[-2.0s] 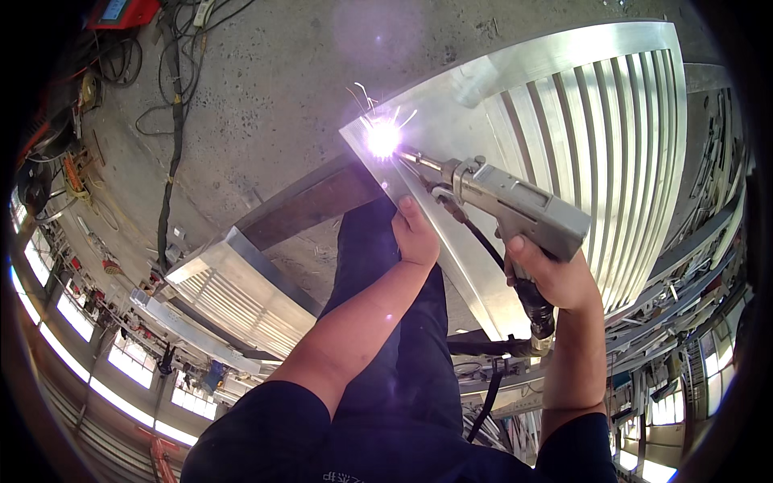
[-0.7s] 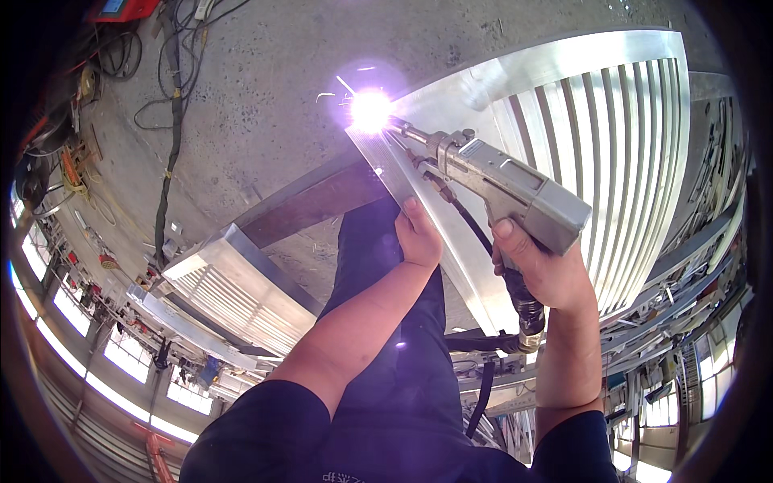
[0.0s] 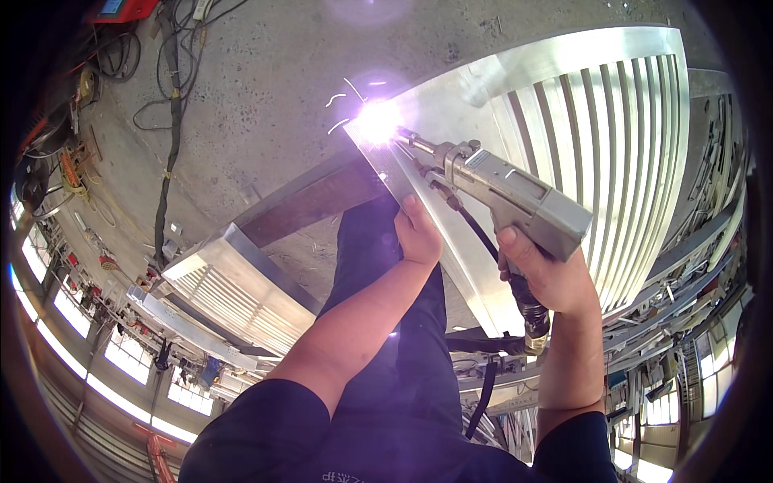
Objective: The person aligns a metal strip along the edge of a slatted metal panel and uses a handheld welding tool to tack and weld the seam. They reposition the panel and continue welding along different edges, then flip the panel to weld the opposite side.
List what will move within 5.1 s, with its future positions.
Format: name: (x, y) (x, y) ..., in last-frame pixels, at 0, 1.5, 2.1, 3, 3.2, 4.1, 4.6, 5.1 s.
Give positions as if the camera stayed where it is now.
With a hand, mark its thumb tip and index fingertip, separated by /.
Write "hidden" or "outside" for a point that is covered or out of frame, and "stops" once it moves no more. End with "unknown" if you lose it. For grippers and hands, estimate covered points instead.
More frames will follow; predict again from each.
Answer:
handheld laser welding gun: (517, 199) (574, 386) (556, 399) (549, 417) (547, 422) (562, 445) (559, 463) (555, 477)
olive sleeved welding cable: (483, 344) (484, 453) (504, 435) (501, 455) (508, 422) (426, 402) (388, 421) outside
left hand: (408, 196)/(435, 198) (392, 167)/(403, 161) (468, 259)/(468, 247) (470, 248)/(449, 236) (472, 286)/(448, 279) (557, 456)/(553, 457) outside (560, 479)/(558, 478)
right hand: (498, 232)/(497, 220) (570, 399)/(561, 394) (551, 407)/(546, 403) (526, 430)/(531, 423) (525, 424)/(529, 417) (367, 360)/(347, 352) (351, 352)/(353, 345) (244, 477)/(246, 476)

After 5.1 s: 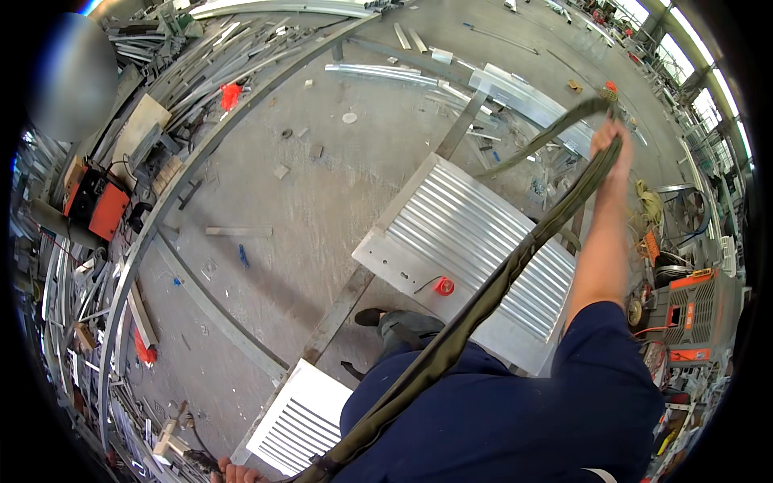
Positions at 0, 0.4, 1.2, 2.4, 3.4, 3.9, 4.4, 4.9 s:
handheld laser welding gun: (187, 452) (223, 459) outside (207, 446) (260, 383) (274, 383) stops
olive sleeved welding cable: (513, 266) (510, 245) (318, 325) (229, 442) (294, 372) (306, 372) stops
left hand: (212, 473)/(221, 475) (238, 470)/(249, 478) outside (332, 394)/(339, 392) (333, 386)/(333, 405) stops
right hand: (611, 123)/(608, 126) (562, 18)/outside (305, 251)/(298, 238) (215, 445)/(211, 442) (263, 383)/(263, 375) (276, 383)/(279, 377) stops

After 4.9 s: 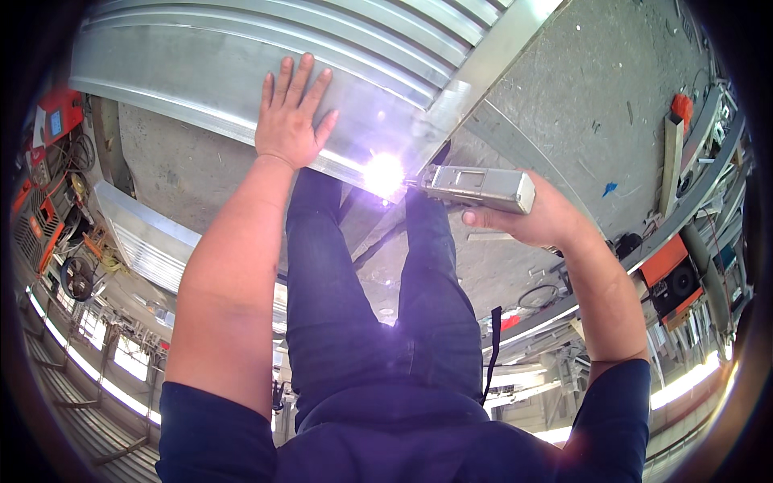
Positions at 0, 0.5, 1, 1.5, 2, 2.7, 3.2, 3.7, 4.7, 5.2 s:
handheld laser welding gun: (478, 188) (485, 192) (492, 195) (510, 195) (479, 190) (474, 191) (481, 193) (492, 195) (482, 180) (480, 180)
right hand: (466, 220)/(465, 193) (473, 223)/(472, 194) (481, 226)/(479, 196) (496, 227)/(496, 198) (462, 223)/(464, 194) (458, 223)/(459, 193) (467, 227)/(472, 201) (478, 227)/(479, 198) (464, 213)/(466, 184) (460, 211)/(461, 182)

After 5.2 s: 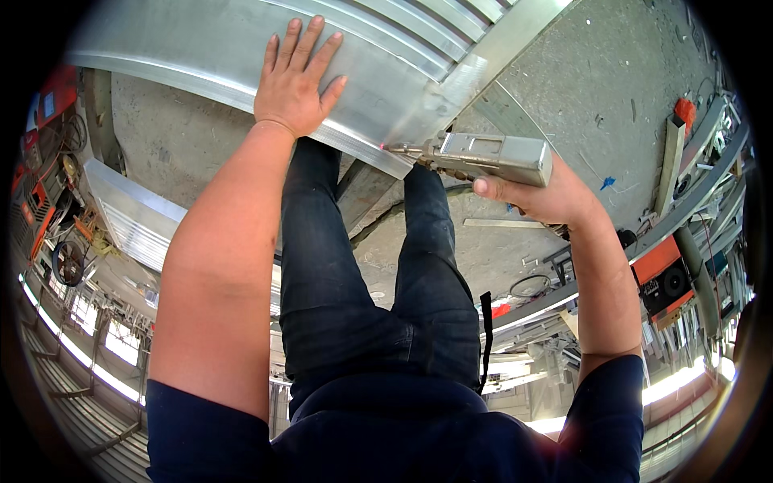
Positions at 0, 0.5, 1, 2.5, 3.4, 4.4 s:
handheld laser welding gun: (495, 158) (497, 158) (504, 161) (574, 148) outside outside
olive sleeved welding cable: (377, 222) (378, 223) (380, 223) (487, 196) hidden hidden
right hand: (474, 188)/(473, 160) (477, 188)/(471, 157) (484, 193)/(483, 161) (558, 205)/(568, 172) (91, 34)/(149, 9) (124, 16)/(160, 14)

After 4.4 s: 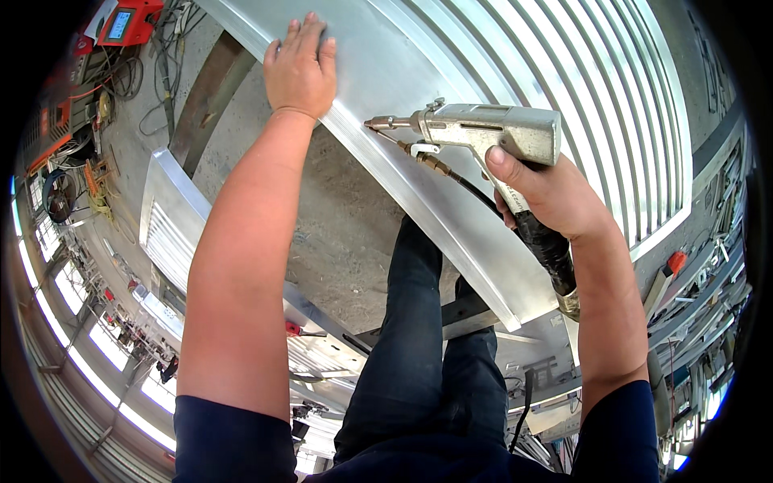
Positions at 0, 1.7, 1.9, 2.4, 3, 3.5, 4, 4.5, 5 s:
handheld laser welding gun: (493, 135) (598, 117) (553, 95) (543, 85) (542, 89) (542, 92) (608, 179) (489, 138) (479, 127)
olive sleeved welding cable: hidden hidden hidden (368, 312) (368, 297) (350, 307) hidden hidden hidden
left hand: (330, 41)/(323, 23) (335, 36)/(289, 20) (388, 134)/(373, 133) (428, 169)/(450, 150) (429, 162)/(452, 135) (431, 196)/(431, 165) (401, 164)/(408, 175) (393, 166)/(391, 182) (392, 167)/(390, 184)
right hand: (486, 148)/(481, 160) (576, 185)/(583, 155) (544, 146)/(573, 105) (537, 135)/(568, 93) (559, 135)/(569, 105) (532, 136)/(565, 99) (582, 214)/(580, 195) (483, 157)/(489, 180) (474, 144)/(482, 168)

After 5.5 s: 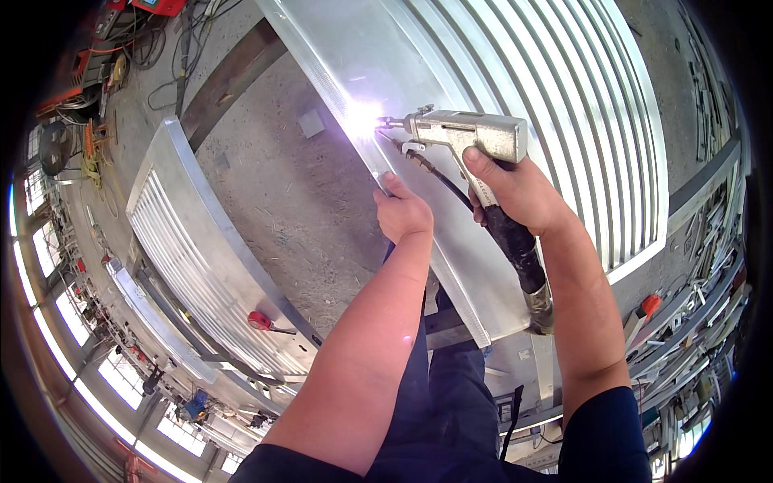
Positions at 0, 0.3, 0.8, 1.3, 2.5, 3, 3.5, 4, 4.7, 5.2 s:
handheld laser welding gun: (471, 136) (470, 138) (474, 143) (479, 148) (474, 130) (480, 124) (485, 128) (479, 137) (485, 146) (476, 134)
left hand: (387, 172)/(385, 191) (387, 172)/(385, 190) (386, 172)/(385, 190) (384, 172)/(389, 190) (387, 171)/(387, 191) (403, 171)/(403, 191) (403, 171)/(405, 189) (389, 173)/(391, 193) (384, 172)/(377, 191) (389, 172)/(388, 191)
right hand: (464, 149)/(469, 174) (465, 152)/(469, 173) (467, 160)/(471, 175) (473, 165)/(479, 185) (472, 138)/(477, 172) (494, 134)/(491, 157) (496, 135)/(497, 165) (483, 153)/(489, 177) (483, 159)/(488, 181) (473, 146)/(475, 172)

